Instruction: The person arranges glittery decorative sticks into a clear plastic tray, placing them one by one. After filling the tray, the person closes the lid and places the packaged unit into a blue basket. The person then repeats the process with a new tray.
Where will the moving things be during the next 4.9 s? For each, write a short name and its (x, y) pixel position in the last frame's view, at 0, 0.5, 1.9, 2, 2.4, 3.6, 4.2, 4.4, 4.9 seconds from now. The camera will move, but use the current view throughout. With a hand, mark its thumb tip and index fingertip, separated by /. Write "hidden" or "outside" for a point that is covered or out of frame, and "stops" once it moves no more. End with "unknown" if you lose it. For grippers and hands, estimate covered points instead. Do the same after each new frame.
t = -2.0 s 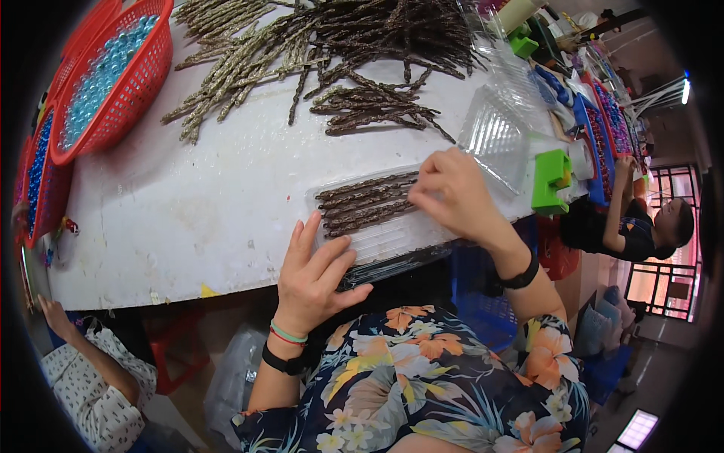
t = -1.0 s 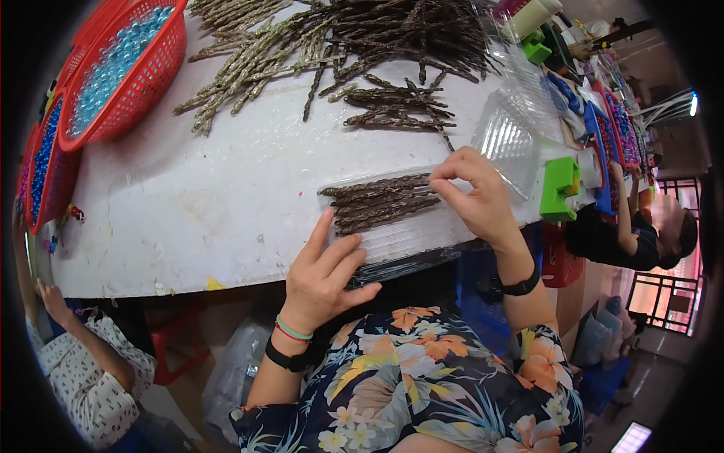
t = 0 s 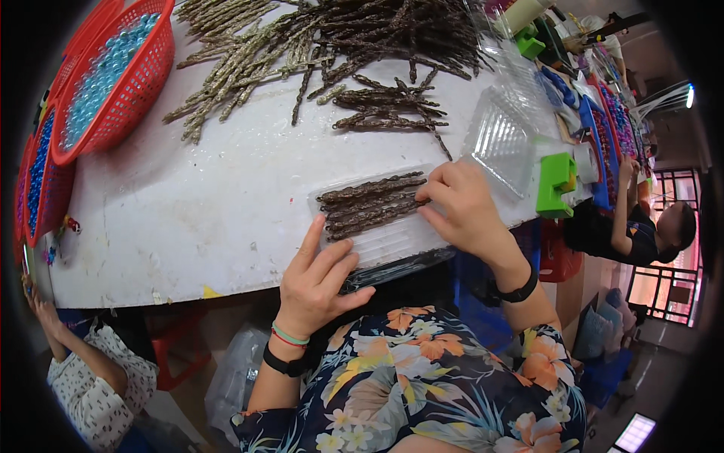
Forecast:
bunch of gold glitter sticks: (234, 72) (234, 72) (234, 72) (234, 72) (234, 72) (234, 72) (208, 86) (202, 129) (247, 188)
left hand: (369, 283)/(350, 260) (369, 283)/(350, 259) (371, 284)/(350, 259) (371, 283)/(349, 259) (369, 282)/(349, 260) (351, 285)/(336, 258) stops
right hand: (425, 207)/(427, 201) (426, 214)/(429, 210) (408, 187)/(410, 181) (384, 199)/(381, 193) (415, 130)/(413, 124) (295, 63)/(296, 63) (246, 89)/(213, 63) (248, 121)/(212, 101) (298, 80)/(301, 74)

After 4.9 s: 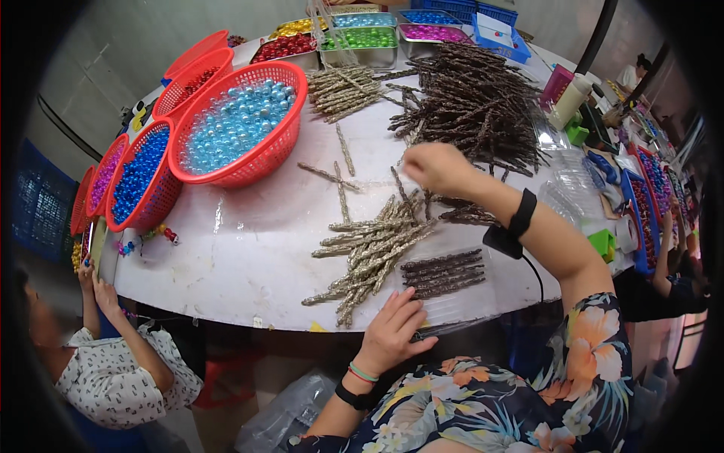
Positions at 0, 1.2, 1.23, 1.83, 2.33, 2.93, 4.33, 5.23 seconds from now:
gold glitter stick: hidden (390, 143) (390, 143) (409, 141) (455, 291) (448, 295) stops
left hand: (432, 336)/(425, 314) (434, 335)/(426, 314) (435, 335)/(426, 314) (430, 338)/(422, 316) (433, 340)/(415, 308) stops
right hand: (409, 175)/(410, 169) (395, 178)/(394, 177) (397, 167)/(395, 168) (413, 140)/(413, 132) (467, 294)/(465, 283) (486, 293)/(486, 284) (488, 297)/(486, 290) (426, 218)/(428, 212)

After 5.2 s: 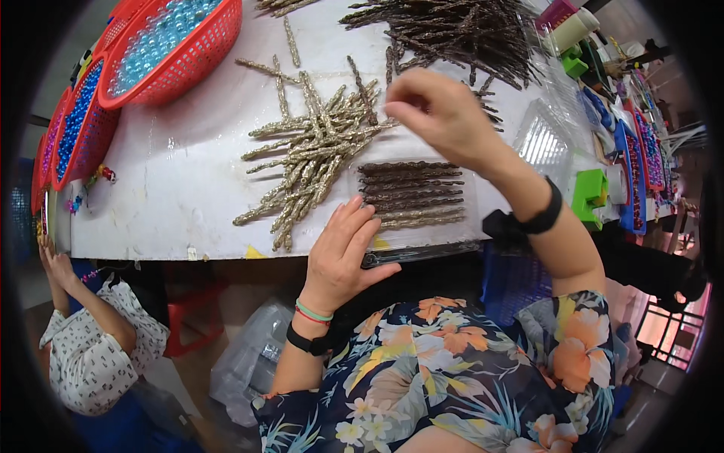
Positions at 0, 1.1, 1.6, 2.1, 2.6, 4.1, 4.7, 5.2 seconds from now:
gold glitter stick: hidden (431, 218) (394, 223) (416, 223) stops
gold glitter stick: hidden hidden hidden hidden (382, 146) (417, 232) stops
gold glitter stick: hidden hidden hidden hidden hidden (351, 70) (410, 235) (384, 249)
right hand: (389, 109)/(391, 103) (495, 213)/(490, 203) (419, 238)/(413, 221) (391, 205)/(394, 199) (446, 136)/(450, 135) (383, 88)/(376, 74) (450, 231)/(439, 207) (402, 251)/(410, 246)

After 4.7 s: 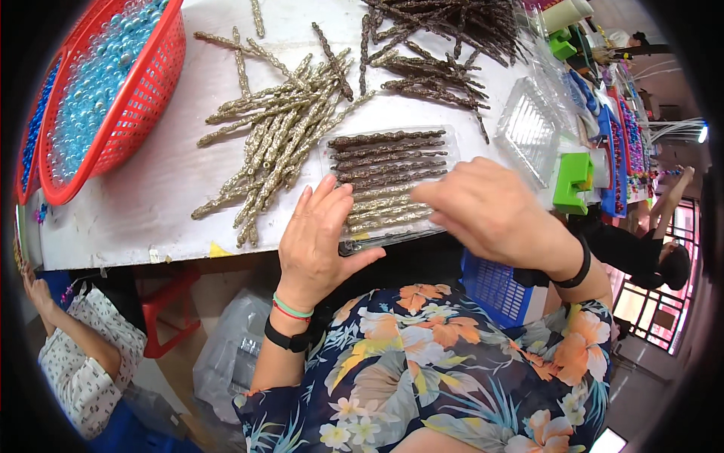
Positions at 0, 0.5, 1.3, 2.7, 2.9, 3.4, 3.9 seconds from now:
gold glitter stick: (390, 230) (361, 241) (399, 231) (399, 231) (399, 231) (399, 231) hidden
gold glitter stick: (345, 113) (345, 113) (356, 120) (337, 150) (391, 200) (387, 199) hidden
left hand: (376, 249)/(351, 196) (379, 246)/(352, 195) (372, 247)/(351, 202) (368, 249)/(356, 224) (373, 249)/(348, 226) (362, 245)/(362, 221) (341, 240)/(343, 220)
right hand: (433, 221)/(421, 195) (379, 240)/(388, 234) (406, 109)/(409, 105) (400, 149)/(402, 140) (442, 210)/(442, 204) (418, 220)/(420, 215) (518, 157)/(526, 146)

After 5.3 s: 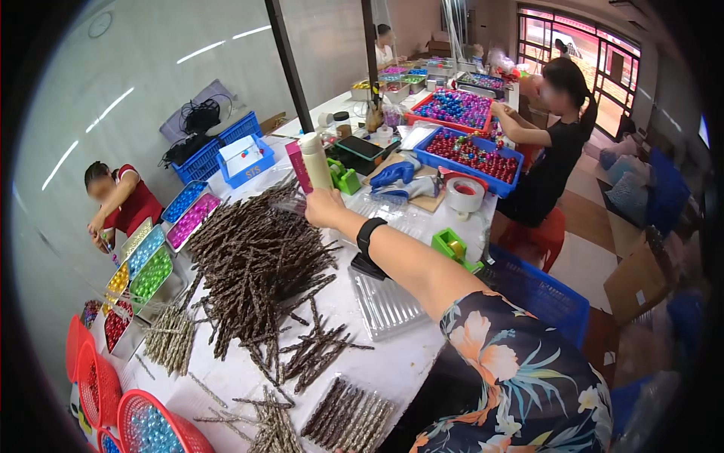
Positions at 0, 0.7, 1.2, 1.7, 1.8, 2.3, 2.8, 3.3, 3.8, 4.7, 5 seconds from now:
clear plastic tray: (348, 417) (348, 417) (348, 417) (348, 417) (348, 417) (348, 417) (345, 412) (426, 389) (471, 351) (490, 318) (492, 319)
clear plastic lid: (294, 204) (306, 274) (352, 417) (352, 422) (349, 417) (349, 414) (344, 409) (425, 388) (470, 351) (488, 319) (490, 319)
left hand: outside/(353, 450) outside outside/(281, 450) outside/(303, 446) (334, 447)/(300, 440) (338, 438)/(305, 431) (353, 432)/(310, 421) (401, 401)/(378, 374) (452, 352)/(443, 331) (475, 320)/(459, 302) (473, 318)/(458, 302)
right hand: (313, 210)/(314, 209) (389, 257)/(385, 273) (390, 365)/(409, 378) (326, 375)/(319, 366) (334, 376)/(320, 359) (338, 380)/(325, 365) (359, 387)/(361, 374) (432, 351)/(416, 341) (462, 252)/(462, 257) (526, 355)/(522, 360) (519, 363)/(515, 368)

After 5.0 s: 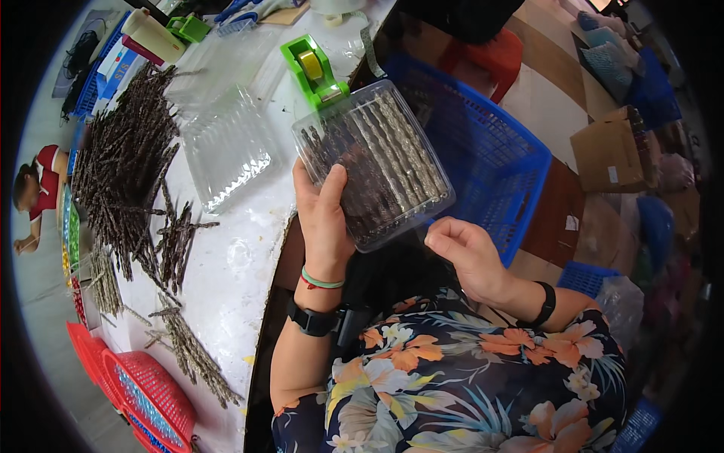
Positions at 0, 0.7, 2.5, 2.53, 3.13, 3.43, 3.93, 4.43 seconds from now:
clear plastic tray: (374, 165) (367, 161) (353, 158) (354, 157) (362, 170) (351, 173) (362, 190) (370, 194)
clear plastic lid: (374, 165) (368, 161) (356, 158) (356, 157) (364, 169) (354, 172) (365, 189) (372, 193)
green tape dispenser: (315, 72) (315, 72) (289, 71) (284, 74) (263, 93) (259, 96) (251, 105) (251, 106)
strip of clear tape: (422, 230) (416, 210) hidden hidden hidden hidden hidden hidden
left hand: (340, 167)/(323, 141) (331, 166)/(320, 141) (323, 166)/(311, 140) (323, 165)/(311, 139) (335, 173)/(318, 146) (323, 173)/(306, 145) (330, 198)/(313, 166) (344, 202)/(331, 179)
right hand: (429, 238)/(425, 243) (409, 217)/(406, 193) (350, 60)/(344, 74) (350, 58)/(343, 71) (323, 90)/(312, 74) (311, 103)/(298, 94) (295, 114)/(291, 107) (480, 119)/(474, 136)

